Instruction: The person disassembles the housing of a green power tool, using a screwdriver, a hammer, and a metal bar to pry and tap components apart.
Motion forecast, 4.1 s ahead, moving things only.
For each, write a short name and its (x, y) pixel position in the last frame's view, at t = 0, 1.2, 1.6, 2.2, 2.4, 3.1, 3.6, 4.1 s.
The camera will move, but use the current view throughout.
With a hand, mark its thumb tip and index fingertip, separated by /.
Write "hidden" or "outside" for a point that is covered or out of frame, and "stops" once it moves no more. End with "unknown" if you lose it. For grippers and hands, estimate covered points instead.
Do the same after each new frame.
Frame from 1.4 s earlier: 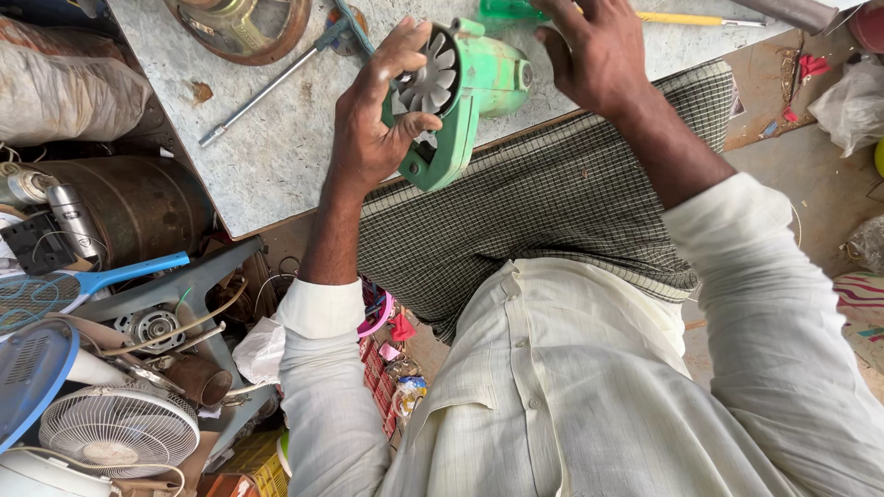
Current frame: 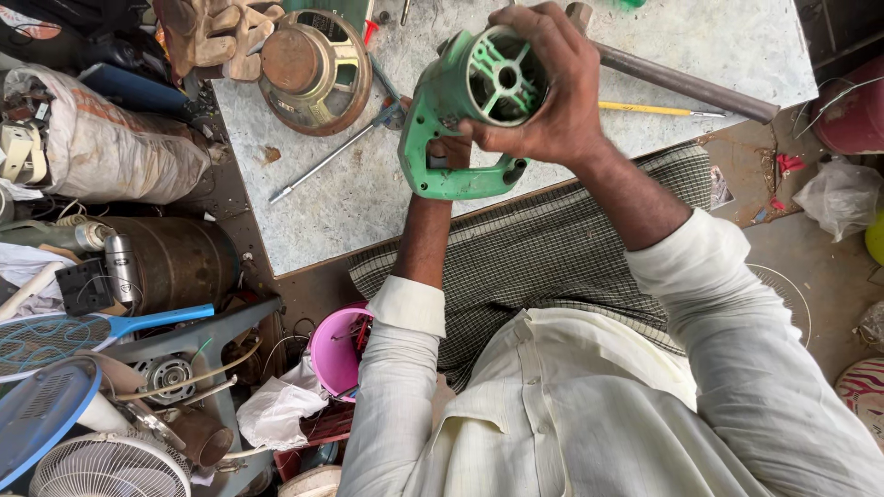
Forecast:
green power tool housing: (470, 105) (519, 93) (539, 87) (558, 104) (566, 107) (516, 140) (523, 133) (513, 155)
left hand: (413, 99)/(454, 69) (436, 57)/(472, 57) (454, 36)/(488, 25) (479, 87)/(480, 42) (491, 103)/(486, 46) (445, 102)/(495, 76) (471, 170)/(462, 130) (464, 156)/(474, 146)
right hand: (464, 127)/(498, 19) (550, 94)/(587, 32) (570, 121)/(624, 37) (609, 126)/(626, 54) (625, 129)/(640, 50) (494, 186)/(557, 71) (483, 183)/(554, 83) (478, 213)/(538, 130)

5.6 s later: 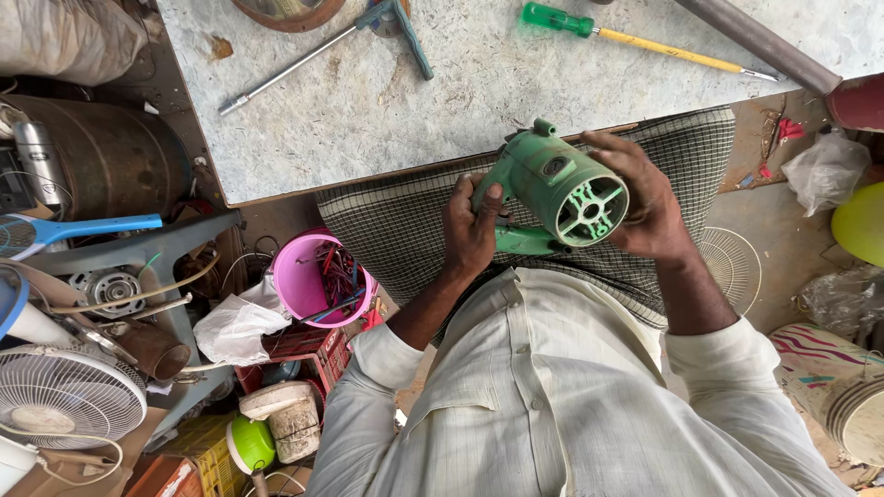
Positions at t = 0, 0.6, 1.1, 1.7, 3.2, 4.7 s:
green power tool housing: (552, 191) (536, 173) (565, 161) (551, 164) (388, 191) hidden
left hand: (496, 188)/(501, 184) (554, 104)/(535, 95) (502, 231)/(500, 197) (571, 219)/(517, 157) (428, 232)/(332, 189) (475, 59)/(411, 14)
right hand: (575, 233)/(597, 153) (532, 217)/(568, 143) (531, 209)/(616, 158) (527, 242)/(598, 159) (528, 231)/(523, 208) (523, 243)/(516, 225)

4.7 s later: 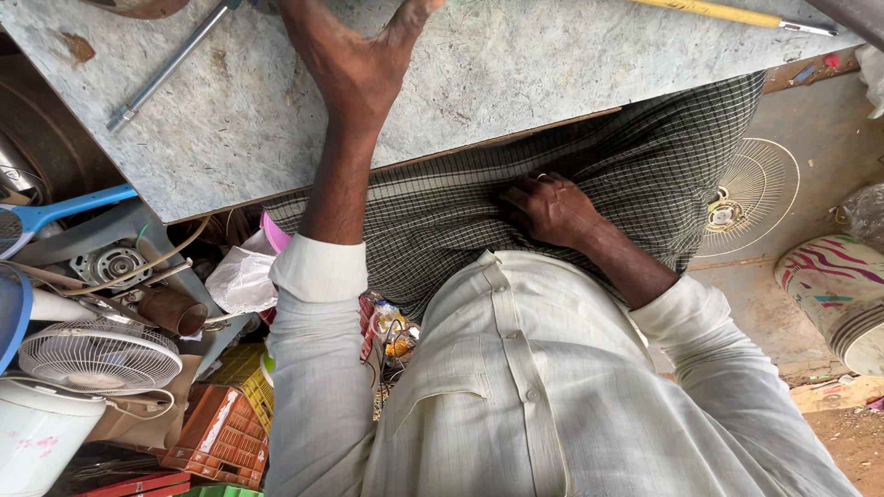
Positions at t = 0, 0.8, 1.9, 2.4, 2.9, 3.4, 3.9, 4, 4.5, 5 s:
green power tool housing: hidden outside (388, 72) (440, 163) (476, 194) (475, 190) (480, 198) (481, 201) (480, 202) (480, 212)
T-handle socket wrench with teal grip: (193, 41) (193, 41) (193, 41) (193, 41) (193, 41) (193, 41) (193, 41) (193, 41) (193, 41) (221, 48)
left hand: (429, 13)/outside outside (478, 135)/(329, 77) (499, 221)/(424, 166) (524, 246)/(462, 193) (531, 258)/(456, 184) (531, 263)/(474, 199) stops
right hand: (509, 217)/(503, 195) (534, 196)/(534, 165) (538, 193)/(536, 165) (542, 191)/(539, 164) (556, 185)/(548, 156) (691, 105)/(705, 96) (659, 35)/(663, 10) (659, 28)/(658, 2) (451, 27)/outside outside

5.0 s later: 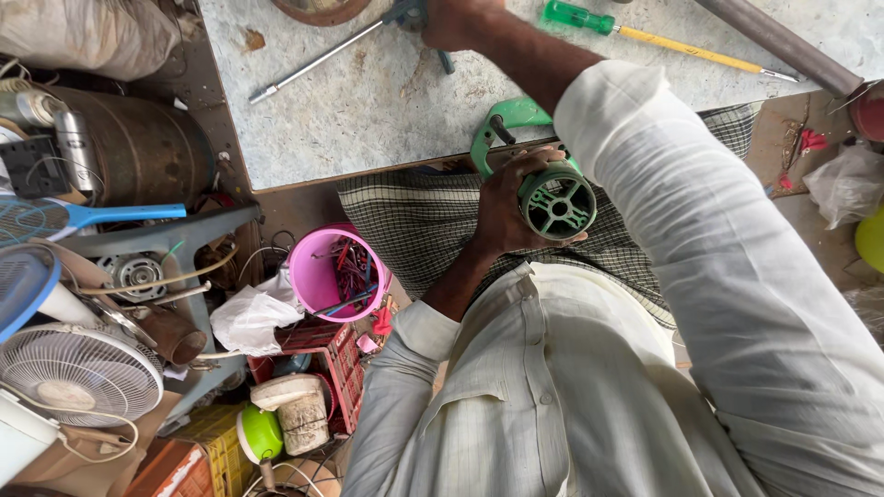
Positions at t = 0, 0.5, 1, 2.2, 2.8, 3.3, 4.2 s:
green power tool housing: (546, 182) (551, 175) (556, 167) (559, 167) (560, 169) (546, 149) (552, 160)
T-handle socket wrench with teal grip: (356, 36) (406, 21) outside (810, 335) (716, 319) (592, 259) (587, 164)
hammer with metal handle: (767, 30) (767, 30) (767, 30) (767, 30) (767, 30) (767, 30) outside
left hand: (586, 237)/(550, 161) (586, 240)/(552, 166) (592, 233)/(551, 162) (592, 233)/(553, 161) (593, 231)/(576, 162) (584, 226)/(569, 156) (584, 221)/(583, 164)
right hand: (420, 31)/(420, 12) outside/(476, 33) (857, 250)/(832, 219) (810, 370)/(805, 296) (701, 282)/(694, 241) (625, 249)/(653, 224) outside

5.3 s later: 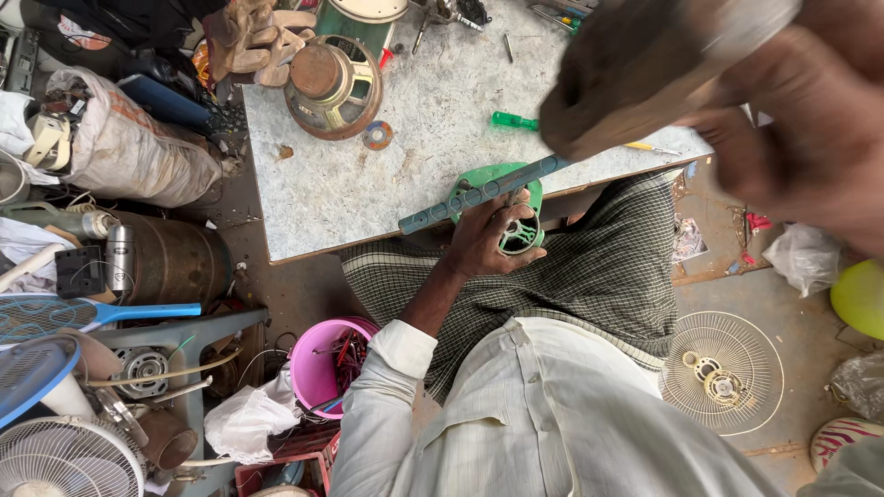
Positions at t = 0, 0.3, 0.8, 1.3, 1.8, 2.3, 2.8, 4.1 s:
T-handle socket wrench with teal grip: (490, 191) (541, 184) (556, 201) (531, 193) (547, 160) (510, 152) (492, 140) (575, 130)
hammer with metal handle: (663, 69) (638, 77) (737, 84) (764, 133) (742, 148) (650, 94) (667, 120) (641, 108)
right hand: (703, 84)/(705, 82) (651, 109)/(656, 104) (638, 127)/(645, 122) (635, 120)/(644, 118) (650, 129)/(660, 130) (661, 112)/(668, 117) (632, 105)/(649, 104) (542, 143)/(550, 139)

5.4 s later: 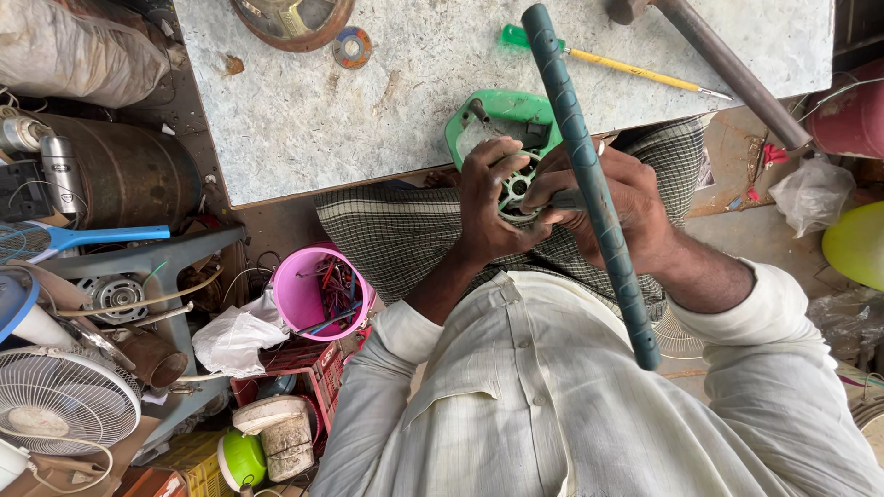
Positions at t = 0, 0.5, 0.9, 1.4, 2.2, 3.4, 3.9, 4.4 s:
green power tool housing: (511, 159) (509, 141) (511, 130) (513, 159) (510, 172) (524, 164) (526, 164) (535, 164)
T-handle socket wrench with teal grip: (580, 193) (572, 132) (568, 161) (556, 210) (536, 202) (390, 188) (359, 195) (404, 184)
hammer with metal handle: (711, 48) (711, 48) (711, 48) (711, 48) (711, 48) hidden hidden (815, 124)
left hand: (553, 207)/(523, 155) (531, 194)/(509, 122) (537, 192)/(487, 124) (527, 223)/(509, 153) (532, 226)/(504, 145) (472, 187)/(485, 178) (463, 189)/(461, 180) (483, 189)/(483, 185)
right hand: (539, 212)/(540, 197) (536, 148)/(538, 143) (540, 156)/(544, 154) (541, 208)/(534, 192) (520, 228)/(519, 195) unknown

